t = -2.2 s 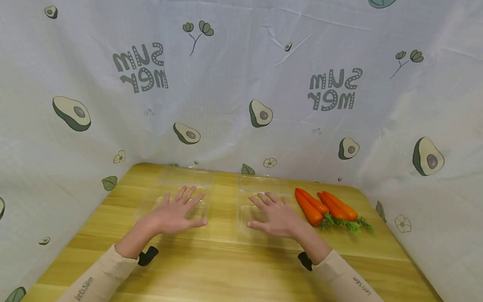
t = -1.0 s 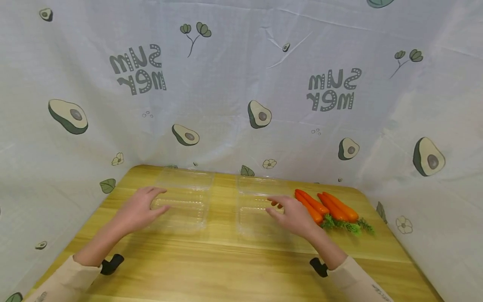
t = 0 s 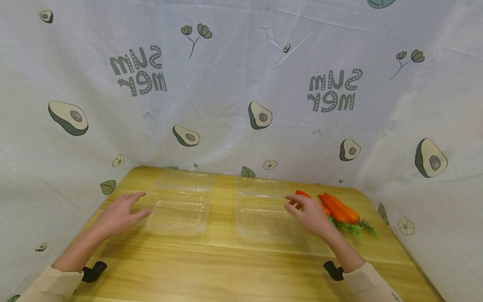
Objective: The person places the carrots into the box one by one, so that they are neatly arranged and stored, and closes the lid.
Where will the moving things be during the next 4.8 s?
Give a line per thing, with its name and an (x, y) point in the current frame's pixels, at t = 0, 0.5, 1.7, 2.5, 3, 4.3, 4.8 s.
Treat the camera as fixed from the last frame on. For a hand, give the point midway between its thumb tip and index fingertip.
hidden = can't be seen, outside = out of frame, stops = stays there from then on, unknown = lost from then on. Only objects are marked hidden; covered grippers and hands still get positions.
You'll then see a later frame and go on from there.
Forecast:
right hand: (294, 203) (303, 201) (322, 205) (326, 213) (328, 216) (329, 220) (329, 222)

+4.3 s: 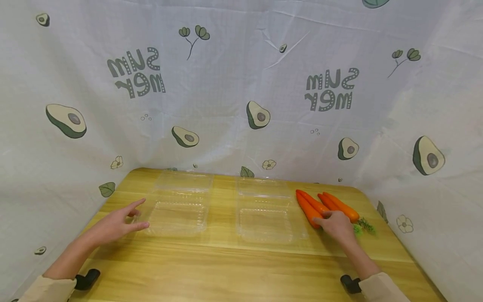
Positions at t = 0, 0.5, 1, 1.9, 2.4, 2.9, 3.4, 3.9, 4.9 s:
orange carrot with green top: (309, 211) (310, 211) (310, 212) (309, 213) (309, 212) (312, 207) (316, 202) (316, 194) (298, 185)
right hand: (328, 218) (328, 221) (329, 222) (328, 223) (329, 221) (332, 215) (338, 209) (338, 204) (318, 192)

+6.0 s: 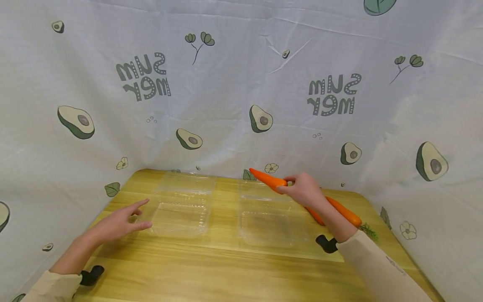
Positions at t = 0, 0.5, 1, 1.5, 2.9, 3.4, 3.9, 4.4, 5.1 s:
orange carrot with green top: (270, 181) (257, 177) (245, 178) (231, 181) (209, 186) (201, 190) (193, 194) (187, 199) (182, 206)
right hand: (289, 187) (276, 183) (265, 184) (251, 187) (229, 189) (221, 193) (212, 196) (206, 201) (201, 208)

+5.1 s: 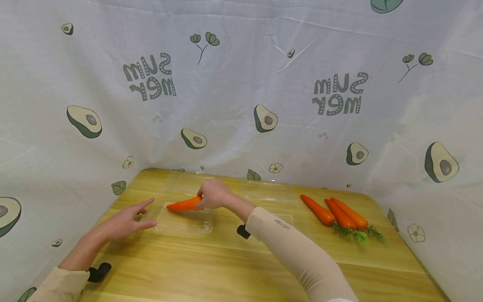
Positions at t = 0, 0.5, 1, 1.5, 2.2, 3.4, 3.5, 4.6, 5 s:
right hand: (205, 207) (206, 212) (207, 211) (208, 214) (208, 214) (209, 206) (210, 206) (246, 200) (260, 198)

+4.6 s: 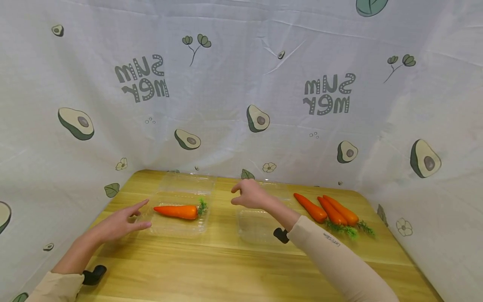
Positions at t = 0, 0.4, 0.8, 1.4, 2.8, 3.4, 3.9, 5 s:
right hand: (240, 199) (253, 196) (264, 195) (282, 195) (313, 198) (322, 202) (325, 204) (330, 214)

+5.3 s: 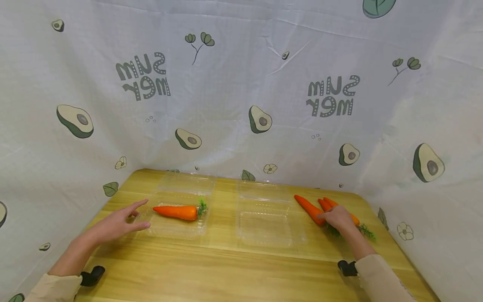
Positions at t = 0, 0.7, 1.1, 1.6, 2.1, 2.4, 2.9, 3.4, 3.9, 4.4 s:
orange carrot with green top: (311, 210) (311, 209) (311, 202) (310, 195) (309, 188) (304, 185) (296, 182) (288, 180) (276, 180) (263, 182)
right hand: (334, 222) (333, 222) (329, 217) (329, 207) (325, 202) (321, 198) (314, 195) (307, 193) (295, 191) (282, 191)

